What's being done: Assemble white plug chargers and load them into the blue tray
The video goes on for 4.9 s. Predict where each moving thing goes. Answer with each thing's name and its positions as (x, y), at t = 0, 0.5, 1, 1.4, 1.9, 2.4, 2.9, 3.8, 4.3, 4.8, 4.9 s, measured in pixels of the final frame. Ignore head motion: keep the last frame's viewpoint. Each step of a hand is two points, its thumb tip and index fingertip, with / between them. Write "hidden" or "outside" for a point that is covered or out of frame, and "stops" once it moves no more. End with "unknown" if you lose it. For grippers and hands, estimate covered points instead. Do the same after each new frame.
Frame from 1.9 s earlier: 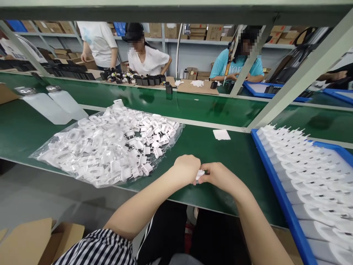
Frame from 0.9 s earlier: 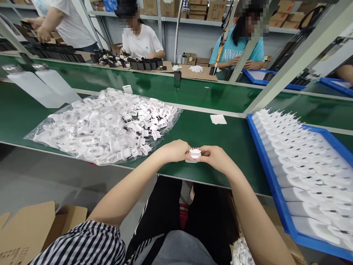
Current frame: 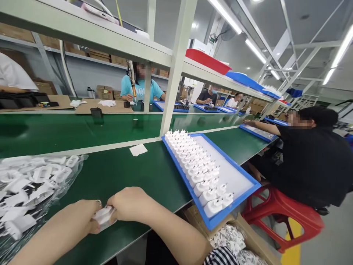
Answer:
white plug charger: (104, 217) (118, 218) (160, 179) stops
white charger housing: hidden hidden hidden hidden hidden (77, 137) (99, 228) (77, 246) (74, 250) (78, 245) (79, 241)
white pronged plug cap: hidden hidden hidden (84, 236) (131, 213) (138, 200) (134, 202) (109, 222) (110, 224) (116, 220) (116, 219)
right hand: (108, 225)/(112, 215) (112, 241)/(122, 213) (158, 186)/(162, 181) (129, 224)/(132, 204) (129, 216)/(129, 209) (139, 197)/(135, 197) (135, 206)/(136, 201) (113, 223)/(116, 220) (110, 229)/(105, 224) (116, 224)/(113, 233) (117, 224)/(114, 234)

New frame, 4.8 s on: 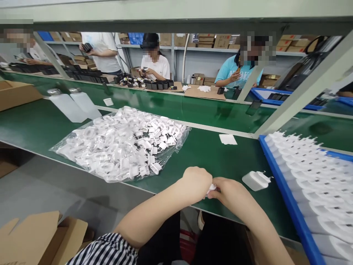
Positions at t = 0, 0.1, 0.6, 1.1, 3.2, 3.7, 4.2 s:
white charger housing: (211, 190) (211, 188) (206, 190) (209, 190) hidden hidden (256, 181)
white charger housing: (108, 102) (108, 102) (108, 102) (108, 102) hidden (164, 101) (198, 181)
left hand: (202, 195)/(201, 193) (202, 194)/(202, 192) (205, 193)/(200, 185) (202, 192)/(198, 191) (146, 104)/(142, 102) (163, 106)/(162, 103) (197, 181)/(195, 163)
right hand: (211, 190)/(208, 194) (212, 190)/(210, 196) (208, 192)/(206, 184) (209, 190)/(206, 190) unknown

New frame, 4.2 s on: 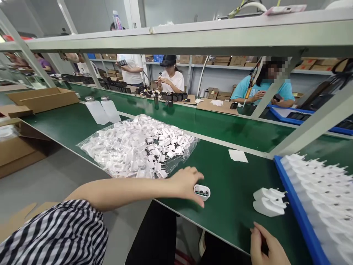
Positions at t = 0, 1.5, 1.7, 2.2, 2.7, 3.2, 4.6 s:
white plug charger: (267, 197) (267, 197) (267, 197) (267, 197) (267, 197) (267, 197) (294, 204)
white charger housing: (202, 192) (194, 202) (194, 198) (198, 190) (218, 209) (294, 236) (340, 242)
white pronged plug cap: hidden (204, 188) (204, 189) (205, 190) (214, 200) hidden hidden
left hand: (201, 194)/(201, 176) (201, 195)/(201, 183) (201, 196)/(202, 184) (195, 200)/(197, 188) (214, 213)/(213, 207) (269, 234)/(251, 194) (266, 224)/(277, 184)

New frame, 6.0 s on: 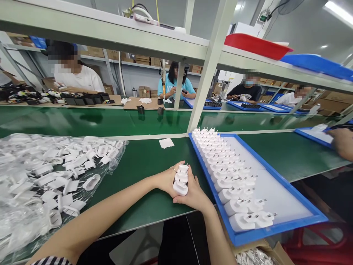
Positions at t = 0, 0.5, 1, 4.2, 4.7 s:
white plug charger: (183, 170) (178, 185) hidden hidden hidden
white charger housing: (181, 179) (177, 197) hidden hidden hidden
white charger housing: (180, 188) (176, 210) hidden hidden hidden
left hand: (179, 201)/(186, 160) (178, 228)/(184, 179) (213, 253)/(226, 210) (131, 153)/(133, 147) (125, 147)/(132, 149)
right hand: (174, 200)/(188, 163) (172, 234)/(180, 178) unknown

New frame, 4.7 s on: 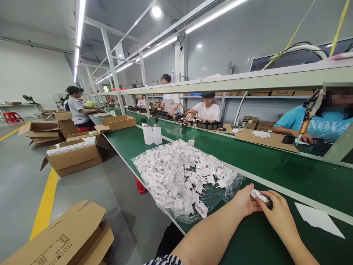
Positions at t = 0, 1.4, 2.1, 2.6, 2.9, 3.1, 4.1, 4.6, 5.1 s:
white pronged plug cap: (259, 196) (261, 196) (262, 194) (282, 194) (271, 194) (273, 199) (276, 203) (276, 206) hidden
white charger housing: (191, 143) (191, 143) (223, 151) (270, 186) (275, 209) (274, 207) (276, 207) (274, 207) (299, 217)
left hand: (250, 184)/(262, 192) (254, 188)/(262, 192) (219, 154)/(217, 147) (257, 187)/(260, 181) (270, 212)/(268, 201) (269, 211)/(269, 198) (268, 214)/(265, 202) (267, 211)/(272, 204) (222, 178)/(223, 174)
right hand: (259, 195)/(257, 192) (261, 197)/(259, 194) (266, 194)/(262, 194) (285, 196)/(280, 191) (277, 195)/(271, 191) (279, 200)/(273, 196) (278, 215)/(282, 213) (274, 213)/(277, 211) (293, 216)/(293, 210)

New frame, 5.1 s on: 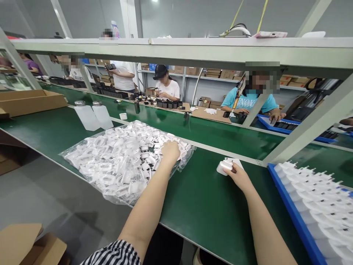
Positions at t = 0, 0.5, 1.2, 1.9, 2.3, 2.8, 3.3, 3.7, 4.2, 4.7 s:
white pronged plug cap: hidden (186, 145) (212, 164) (211, 164) (215, 164) (215, 161) (213, 164) (214, 167) (209, 166) (204, 167)
white charger housing: (123, 116) (123, 116) (123, 116) (123, 116) (123, 116) (123, 116) (123, 116) (123, 116) (123, 116) (183, 127)
left hand: (176, 153)/(178, 148) (185, 147)/(188, 142) (208, 162)/(210, 162) (205, 162)/(208, 162) (209, 160)/(211, 163) (210, 160)/(211, 165) (207, 162)/(207, 165) (208, 166)/(205, 166) (190, 136)/(192, 137) (179, 132)/(178, 126)
right hand: (222, 167)/(222, 163) (241, 161)/(245, 155) (213, 164)/(215, 161) (217, 164)/(216, 161) (222, 162)/(218, 161) (223, 160)/(219, 162) (212, 166)/(214, 160) (212, 167)/(212, 163) (210, 167)/(209, 166) (205, 167)/(204, 167)

